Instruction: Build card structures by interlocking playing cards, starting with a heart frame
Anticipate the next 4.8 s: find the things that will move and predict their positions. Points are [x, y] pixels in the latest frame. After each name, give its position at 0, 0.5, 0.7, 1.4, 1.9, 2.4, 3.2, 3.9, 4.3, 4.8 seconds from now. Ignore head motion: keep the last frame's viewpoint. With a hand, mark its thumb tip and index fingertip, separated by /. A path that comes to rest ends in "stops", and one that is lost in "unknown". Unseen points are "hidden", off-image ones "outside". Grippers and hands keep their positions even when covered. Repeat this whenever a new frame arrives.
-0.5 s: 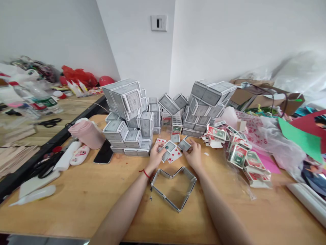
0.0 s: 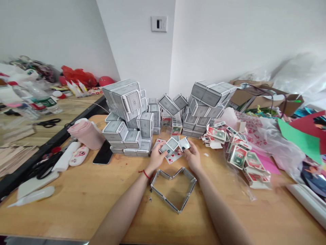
interlocked playing card assembly: [169, 147] [171, 148] [171, 147] [172, 151] [171, 152] [171, 153] [170, 153] stops
folded gray playing card: [184, 144] [185, 144] [185, 144] [185, 146] [184, 147] [184, 148] stops
left hand: [167, 152]/[166, 143] [168, 153]/[168, 143] [168, 153]/[168, 143] [166, 154]/[170, 146] [165, 154]/[170, 147] [165, 155]/[170, 148] [164, 153]/[169, 148] [162, 153]/[168, 148] [162, 153]/[167, 147] [166, 150]/[160, 138]

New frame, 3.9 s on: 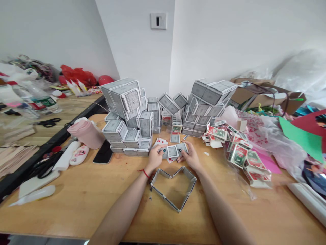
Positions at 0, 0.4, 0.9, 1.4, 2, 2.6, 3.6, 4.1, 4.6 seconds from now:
left hand: [162, 152]/[168, 147] [162, 152]/[167, 146] [166, 149]/[160, 137] [168, 151]/[160, 138] [168, 152]/[167, 147] [168, 152]/[167, 148] [169, 151]/[168, 148] stops
right hand: [181, 150]/[183, 143] [180, 150]/[183, 142] [181, 151]/[184, 141] [182, 150]/[184, 141] [181, 150]/[184, 142] [180, 151]/[183, 143] [178, 153]/[180, 145] [177, 154]/[179, 146] [176, 155]/[178, 146]

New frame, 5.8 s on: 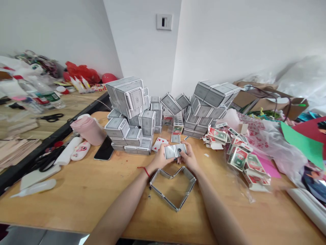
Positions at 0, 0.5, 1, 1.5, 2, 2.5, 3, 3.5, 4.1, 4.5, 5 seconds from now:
interlocked playing card assembly: [170, 152] [170, 151] [169, 151] [169, 148] [170, 146] stops
folded gray playing card: [180, 150] [180, 150] [179, 148] [175, 143] [174, 142] hidden hidden hidden hidden hidden hidden
red hearts playing card: [172, 158] [172, 158] [172, 158] [172, 158] [173, 155] [179, 150] [183, 146] stops
left hand: [173, 159]/[169, 147] [173, 159]/[168, 147] [171, 155]/[168, 148] [166, 148]/[167, 143] [165, 148]/[167, 141] [163, 146]/[164, 140] stops
right hand: [180, 151]/[182, 144] [179, 152]/[181, 145] [179, 152]/[181, 142] [172, 157]/[175, 151] [172, 161]/[176, 151] [186, 149]/[188, 149] [189, 147]/[191, 148] [189, 148]/[187, 146] [187, 149]/[189, 144] [188, 147]/[188, 148] [189, 146]/[190, 148]

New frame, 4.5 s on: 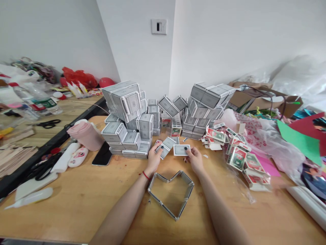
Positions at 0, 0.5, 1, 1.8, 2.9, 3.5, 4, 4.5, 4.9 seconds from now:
interlocked playing card assembly: [167, 146] [167, 147] [168, 151] [166, 152] [170, 155] [167, 150] stops
red hearts playing card: [182, 150] [184, 149] [183, 148] [179, 151] [175, 151] [170, 144] [169, 145] stops
folded gray playing card: [176, 140] [176, 140] [176, 140] [176, 140] [176, 140] [176, 140] [178, 140] [182, 146] [182, 146]
left hand: [162, 149]/[162, 142] [164, 149]/[163, 143] [166, 151]/[165, 141] [166, 150]/[164, 141] [169, 153]/[168, 142] [164, 148]/[161, 140] stops
right hand: [187, 149]/[187, 150] [188, 148]/[189, 150] [187, 149]/[190, 150] [182, 152]/[185, 153] [178, 152]/[180, 154] [178, 145]/[179, 141] [175, 146]/[180, 137] [181, 151]/[183, 146] [185, 147]/[185, 146]

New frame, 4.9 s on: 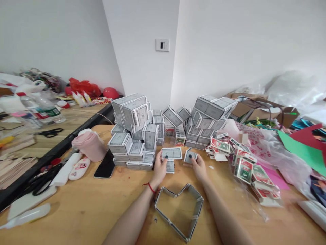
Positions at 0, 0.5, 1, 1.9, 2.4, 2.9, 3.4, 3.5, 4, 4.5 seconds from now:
interlocked playing card assembly: [171, 159] [170, 159] [171, 159] [169, 165] [170, 165] [171, 166] [170, 166] [170, 166] [169, 168] [170, 169]
red hearts playing card: [172, 153] [172, 153] [173, 154] [171, 159] [172, 159] [173, 160] [173, 160] [173, 160] hidden hidden
folded gray playing card: [191, 157] [189, 161] [189, 160] [188, 155] [185, 154] [190, 164] [189, 162] [190, 163] [185, 165] [181, 165]
left hand: [166, 158]/[163, 150] [166, 158]/[163, 151] [167, 158]/[164, 150] [165, 164]/[160, 155] [166, 163]/[161, 155] [167, 165]/[164, 153] [167, 165]/[165, 153] [167, 165]/[165, 154] [168, 163]/[163, 155] [169, 163]/[167, 157]
right hand: [190, 157]/[190, 157] [187, 161]/[187, 159] [187, 160]/[188, 160] [188, 161]/[188, 163] [185, 159]/[185, 165] [188, 159]/[187, 163] [188, 159]/[188, 162] [187, 159]/[187, 162] [182, 161]/[182, 163] [179, 162]/[179, 165]

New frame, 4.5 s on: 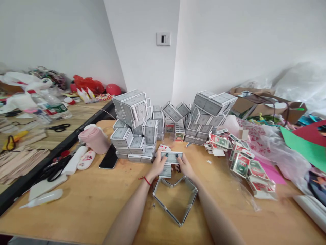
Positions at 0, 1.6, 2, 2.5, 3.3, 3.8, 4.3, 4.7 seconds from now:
interlocked playing card assembly: [168, 163] [170, 160] [170, 159] [171, 158] [168, 151] stops
folded gray playing card: [177, 158] [177, 154] [175, 151] [175, 149] [168, 143] stops
gray-backed playing card: hidden hidden [186, 150] [191, 155] [189, 162] [187, 163] [188, 163] [185, 162]
left hand: [167, 157]/[166, 151] [167, 162]/[164, 153] [166, 162]/[163, 155] [169, 163]/[163, 151] [166, 158]/[159, 148] stops

